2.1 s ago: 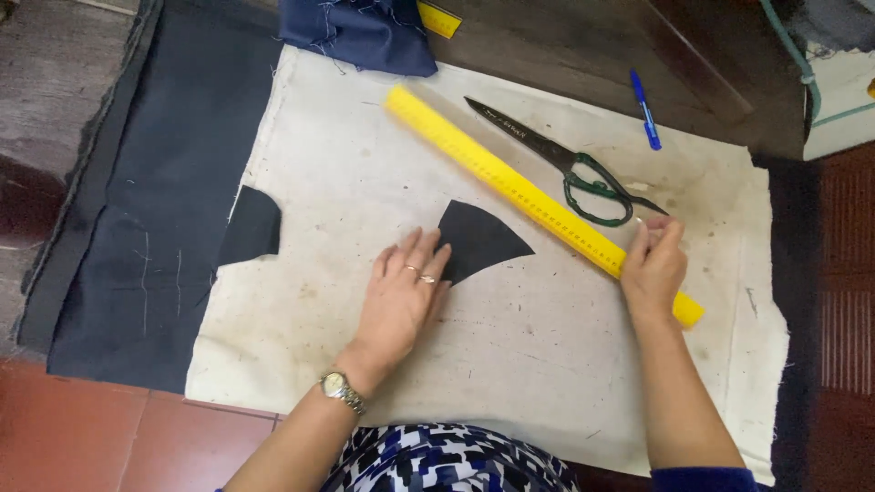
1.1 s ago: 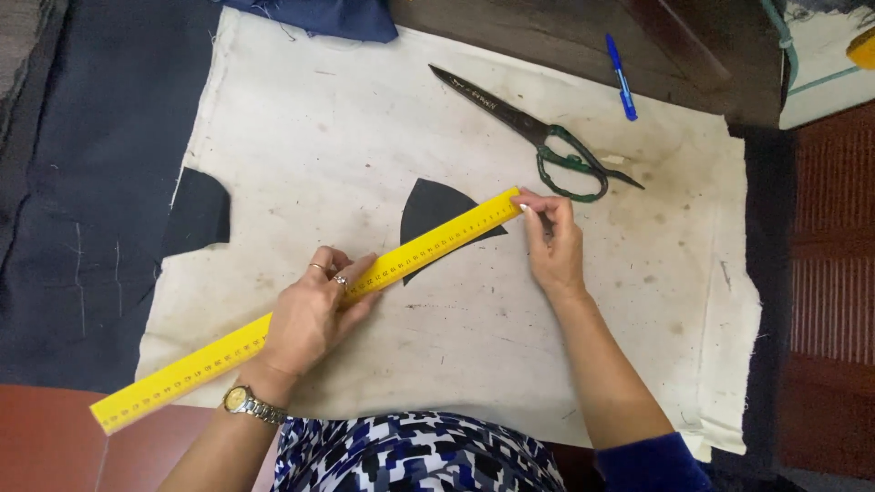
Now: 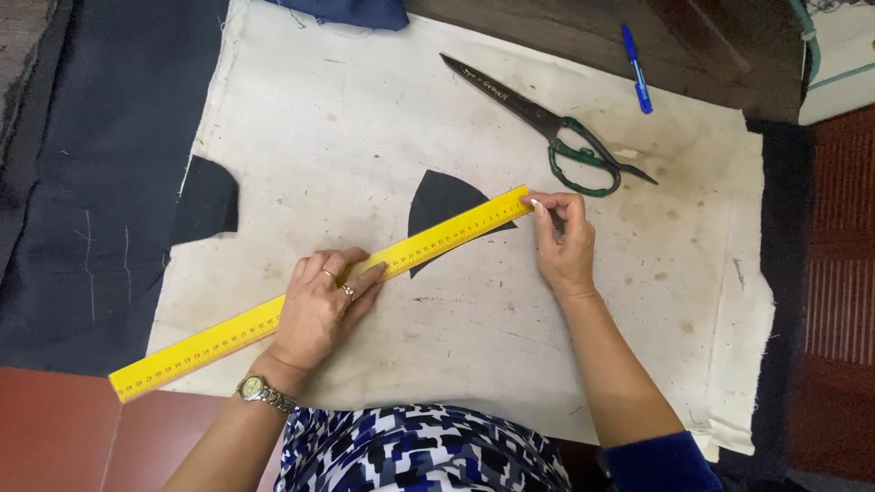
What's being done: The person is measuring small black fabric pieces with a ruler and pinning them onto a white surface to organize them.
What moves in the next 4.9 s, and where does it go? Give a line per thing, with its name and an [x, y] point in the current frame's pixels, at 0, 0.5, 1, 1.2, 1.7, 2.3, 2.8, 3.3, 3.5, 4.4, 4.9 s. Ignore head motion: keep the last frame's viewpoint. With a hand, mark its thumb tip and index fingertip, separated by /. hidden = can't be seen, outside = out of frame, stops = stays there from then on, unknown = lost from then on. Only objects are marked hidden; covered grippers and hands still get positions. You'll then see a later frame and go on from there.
small white tailor's chalk: [535, 204] [533, 203] [533, 203] [533, 202] [534, 202] [533, 203] [532, 203] [439, 262] [414, 274] [480, 241] [513, 224]
left hand: [376, 283]/[384, 271] [374, 282]/[384, 271] [373, 283]/[383, 271] [373, 282]/[382, 272] [372, 283]/[380, 272] [372, 283]/[381, 272] [374, 282]/[382, 272] [406, 253]/[421, 234] [410, 253]/[445, 228] [410, 254]/[452, 226] [407, 256]/[454, 228]
right hand: [537, 205]/[539, 205] [537, 205]/[539, 205] [537, 205]/[539, 205] [538, 205]/[540, 205] [537, 205]/[539, 205] [538, 206]/[540, 206] [537, 207]/[539, 206] [441, 265]/[441, 265] [418, 273]/[424, 275] [456, 262]/[460, 262] [515, 231]/[524, 231]

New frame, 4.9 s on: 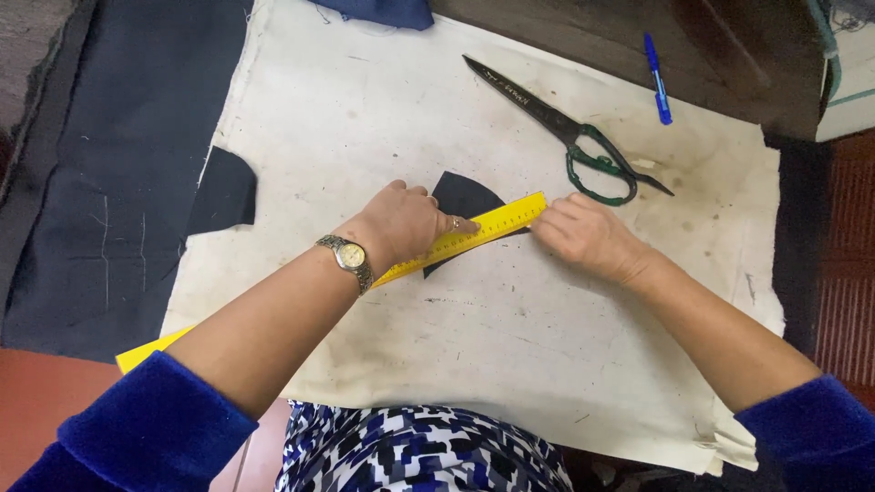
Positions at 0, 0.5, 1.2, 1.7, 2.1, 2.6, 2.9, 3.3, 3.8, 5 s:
long yellow ruler: [336, 284] [330, 285] [331, 286] [337, 286] [337, 286] [335, 287] [334, 288] [336, 286] [308, 280] [288, 273]
small white tailor's chalk: [529, 225] [467, 213] [532, 200] [436, 225] [421, 234] [464, 217] [517, 196] [557, 170] [539, 153] [523, 168]
left hand: [421, 253]/[469, 227] [478, 265]/[479, 254] [471, 274]/[477, 250] [479, 283]/[476, 264] [483, 285]/[475, 275] [477, 278]/[478, 257] [475, 283]/[481, 258] [406, 274]/[396, 240] [390, 246]/[388, 215] [379, 237]/[386, 221]
right hand: [530, 232]/[539, 233] [476, 213]/[479, 209] [538, 207]/[541, 198] [441, 222]/[441, 221] [425, 230]/[431, 230] [472, 217]/[471, 218] [525, 197]/[520, 198] [570, 172]/[570, 167] [547, 158]/[548, 150] [532, 174]/[532, 166]

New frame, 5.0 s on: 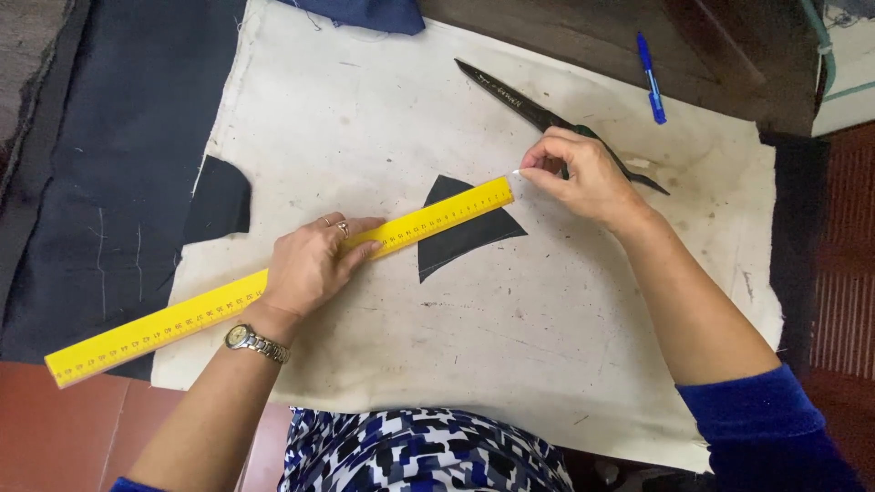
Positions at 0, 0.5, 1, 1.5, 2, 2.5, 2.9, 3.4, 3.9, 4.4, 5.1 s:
long yellow ruler: [284, 280] [285, 280] [284, 280] [274, 283] [260, 289] [262, 286] [300, 295] [370, 327] stops
small black fabric scrap: [220, 200] [220, 200] [220, 200] [220, 200] [220, 200] [220, 200] [220, 200] [220, 200] [237, 198] [119, 77] outside
small white tailor's chalk: [517, 172] [514, 173] [512, 173] [470, 181] [426, 205] [462, 190] [502, 171] [460, 197] [382, 188] stops
left hand: [374, 244]/[381, 227] [373, 243]/[380, 227] [373, 244]/[380, 229] [372, 243]/[378, 228] [371, 243]/[378, 232] [371, 242]/[377, 234] [375, 264]/[383, 255] [322, 224]/[319, 214] [231, 211]/[214, 207] [76, 43]/[76, 51] outside
right hand: [525, 178]/[525, 170] [522, 179]/[522, 172] [518, 179]/[519, 173] [481, 184]/[477, 180] [434, 200]/[428, 202] [466, 186]/[461, 192] [508, 174]/[513, 167] [464, 200]/[462, 194] [381, 187]/[379, 180] [424, 161]/[423, 165] [503, 199]/[502, 195]

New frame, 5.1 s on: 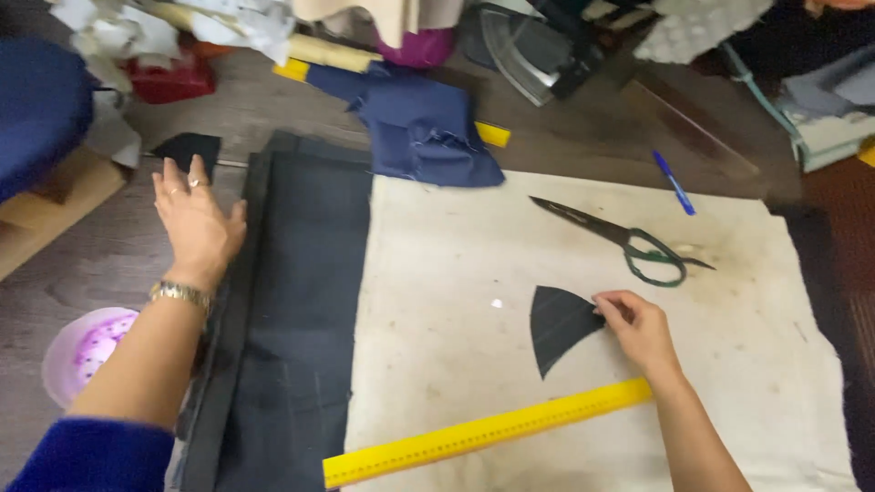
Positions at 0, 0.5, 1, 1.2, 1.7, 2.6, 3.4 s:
fan-shaped black fabric piece: [561, 325] [561, 325] [561, 325] [561, 325] [561, 325] [561, 325] [492, 302]
small white tailor's chalk: [496, 303] [496, 303] [507, 293] [511, 290] [516, 291] [465, 282] hidden
left hand: [240, 207]/[195, 159] [494, 318]/[485, 305] [532, 287]/[515, 271] [511, 298]/[503, 288] [516, 294]/[512, 290] [471, 295]/[465, 280] [467, 316]/[458, 322]
right hand: [599, 301]/[595, 297] [672, 277]/[666, 244] [669, 272]/[656, 237] [662, 271]/[649, 236] [660, 271]/[649, 235] [642, 267]/[639, 226] [635, 274]/[626, 245]

